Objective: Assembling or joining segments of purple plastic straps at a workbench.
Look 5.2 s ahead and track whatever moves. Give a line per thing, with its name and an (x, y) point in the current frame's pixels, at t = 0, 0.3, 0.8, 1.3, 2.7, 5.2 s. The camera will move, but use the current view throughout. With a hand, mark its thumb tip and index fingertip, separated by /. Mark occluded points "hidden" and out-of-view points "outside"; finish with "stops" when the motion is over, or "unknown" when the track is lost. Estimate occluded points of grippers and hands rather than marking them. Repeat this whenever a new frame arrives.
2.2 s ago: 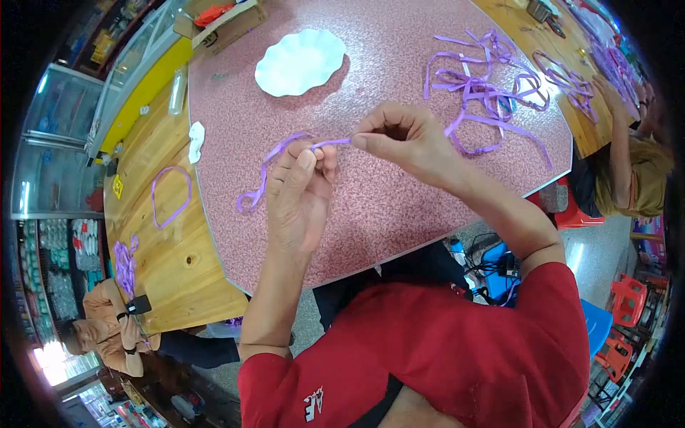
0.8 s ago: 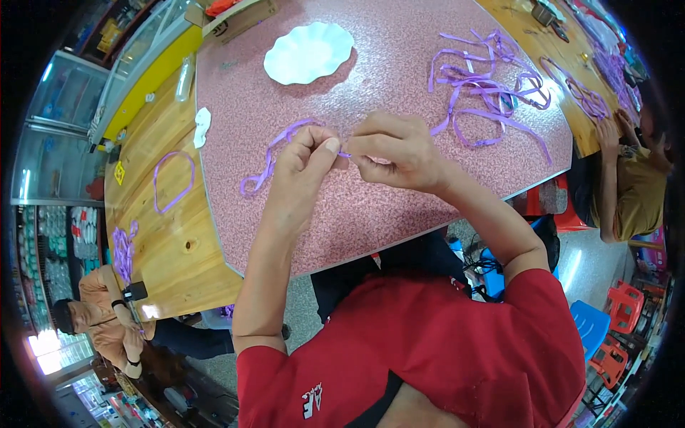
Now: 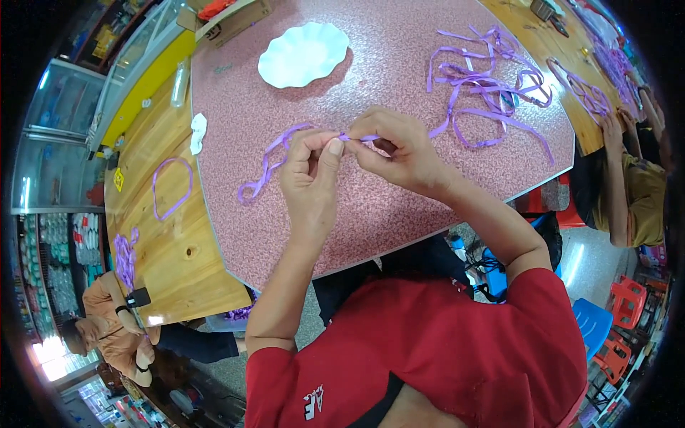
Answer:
purple plastic strap: (359, 138) (365, 133) (354, 134) (355, 130) (376, 131) (410, 136)
left hand: (342, 144)/(340, 139) (344, 139)/(344, 140) (343, 140)/(337, 132) (345, 139)/(343, 130) (346, 139)/(339, 137) (388, 137)/(395, 133)
right hand: (355, 150)/(351, 141) (356, 140)/(355, 132) (357, 125)/(356, 136) (360, 123)/(358, 129) (362, 133)/(357, 131) (401, 104)/(389, 110)

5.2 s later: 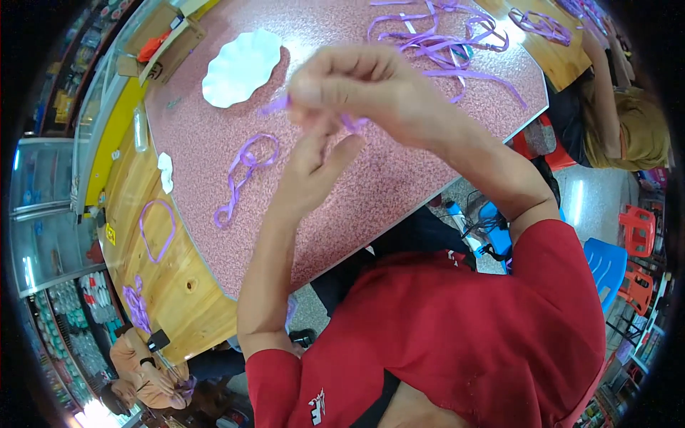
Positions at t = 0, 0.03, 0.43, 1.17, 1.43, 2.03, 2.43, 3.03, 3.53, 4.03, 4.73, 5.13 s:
purple plastic strap: (351, 123) (347, 107) (377, 90) (359, 126) (379, 114) (305, 160) (351, 129) (308, 165) (307, 166) (269, 171) (339, 175) (359, 141)
left hand: (332, 129)/(341, 122) (348, 126)/(357, 117) (295, 148)/(298, 139) (277, 191)/(276, 191) (291, 179)/(291, 179) (262, 187)/(263, 171) (270, 185)/(262, 163) (270, 193)/(268, 180) (272, 190)/(269, 183) (247, 191)/(249, 185) (283, 175)/(279, 167) (262, 170)/(259, 166)
right hand: (322, 95)/(316, 104) (329, 64)/(317, 77) (527, 14)/(510, 8) (400, 43)/(395, 18) (292, 172)/(283, 162) (308, 150)/(312, 153) (280, 177)/(269, 166) (287, 183)/(280, 179) (285, 182)/(282, 175) (281, 166)/(279, 163) (275, 156)/(281, 165) (274, 155)/(273, 154)

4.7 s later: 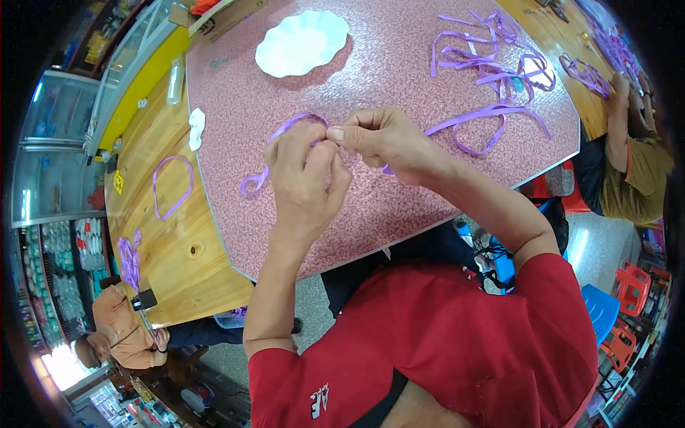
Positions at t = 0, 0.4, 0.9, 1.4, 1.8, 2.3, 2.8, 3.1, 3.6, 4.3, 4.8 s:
purple plastic strap: (390, 168) (418, 140) (328, 139) (365, 129) (390, 162) (390, 164) (331, 121) (362, 138) (392, 168) (386, 170) (412, 175)
left hand: (332, 156)/(332, 147) (314, 145)/(312, 140) (329, 150)/(326, 140) (330, 140)/(326, 140) (333, 136)/(327, 131) (333, 138)/(329, 130) (331, 137)/(322, 134) (336, 135)/(326, 135) (330, 138)/(325, 129) (336, 141)/(332, 137) (340, 144)/(335, 142)
right hand: (331, 135)/(333, 146) (332, 133)/(329, 132) (349, 146)/(341, 139) (343, 136)/(340, 129) (344, 122)/(340, 130) (344, 121)/(342, 130) (341, 124)/(332, 120) (342, 119)/(342, 133) (342, 120)/(335, 127) (355, 135)/(349, 130) (356, 142)/(354, 138)

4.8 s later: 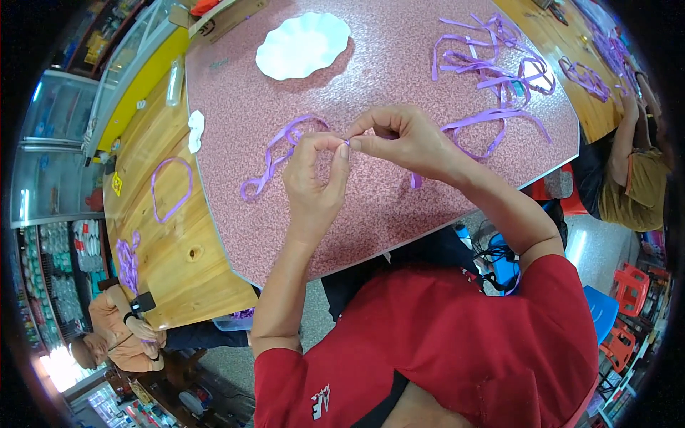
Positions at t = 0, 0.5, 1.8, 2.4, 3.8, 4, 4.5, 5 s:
purple plastic strap: (415, 180) (407, 180) (428, 144) (424, 154) (400, 104) (404, 107) (411, 116) (384, 90)
left hand: (344, 148)/(338, 145) (344, 149)/(339, 147) (295, 206)/(295, 213) (390, 170)/(391, 146) (235, 165)/(220, 145) (430, 196)/(436, 161) (437, 104)/(464, 94) (222, 104)/(247, 86)
right hand: (359, 145)/(357, 141) (355, 146)/(355, 145) (358, 189)/(359, 182) (418, 163)/(413, 155) (502, 100)/(489, 89) (492, 120)/(471, 99) (462, 141)/(454, 115) (550, 117)/(550, 104)

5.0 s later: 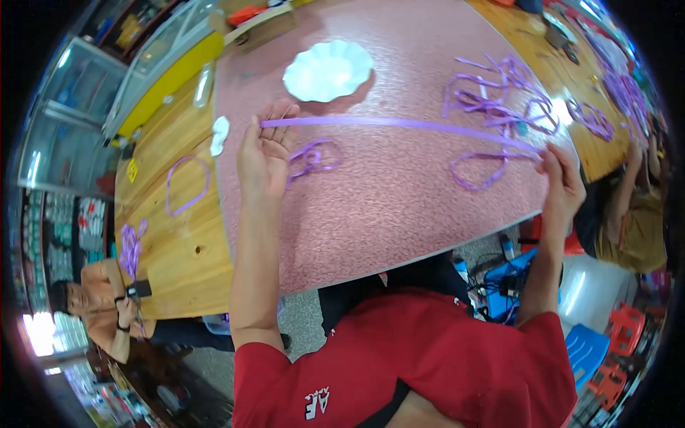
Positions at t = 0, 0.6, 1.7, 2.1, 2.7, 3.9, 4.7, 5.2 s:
purple plastic strap: (396, 123) (388, 165) (397, 181) (415, 175) (409, 177) (373, 161) (374, 165) (375, 168)
left hand: (251, 115)/(275, 103) (242, 130)/(263, 120) (366, 159)/(364, 152) (399, 179)/(401, 171) (375, 173)/(376, 165) (355, 170)/(351, 156) (368, 177)/(366, 161) (371, 180)/(367, 166)
right hand: (548, 156)/(548, 143) (575, 155)/(572, 143) (435, 99)/(385, 81) (441, 105)/(383, 82) (385, 152)/(379, 157) (388, 156)/(380, 149) (386, 166)/(376, 153) (388, 172)/(378, 159)

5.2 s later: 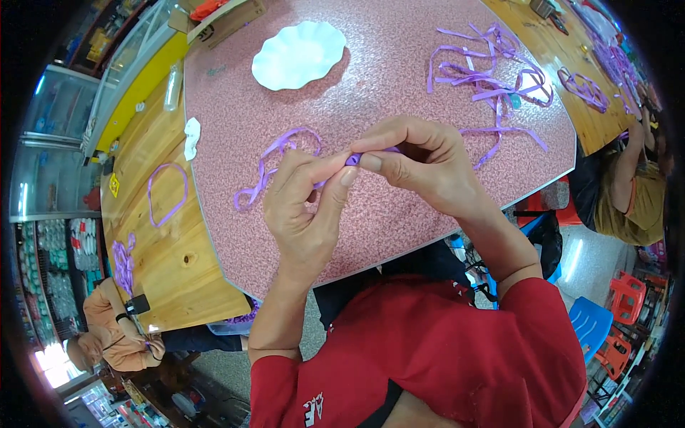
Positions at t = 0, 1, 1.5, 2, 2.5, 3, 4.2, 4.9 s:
purple plastic strap: (353, 159) (357, 162) (355, 165) (353, 172) (351, 166) (351, 171) (355, 166) (278, 176)
purple plastic strap: (497, 131) (497, 131) (497, 131) (497, 131) (497, 131) (497, 131) (497, 131) (468, 131)
left hand: (350, 173)/(344, 159) (352, 170)/(347, 166) (350, 177)/(346, 160) (346, 172)/(339, 174) (329, 159)/(344, 167) (336, 169)/(343, 172) (280, 164)/(291, 172) (355, 171)/(351, 143)
right hand: (369, 164)/(356, 149) (369, 167)/(358, 157) (372, 171)/(359, 156) (364, 183)/(351, 166) (355, 179)/(346, 160) (363, 176)/(349, 164) (430, 127)/(420, 107) (462, 124)/(456, 114)

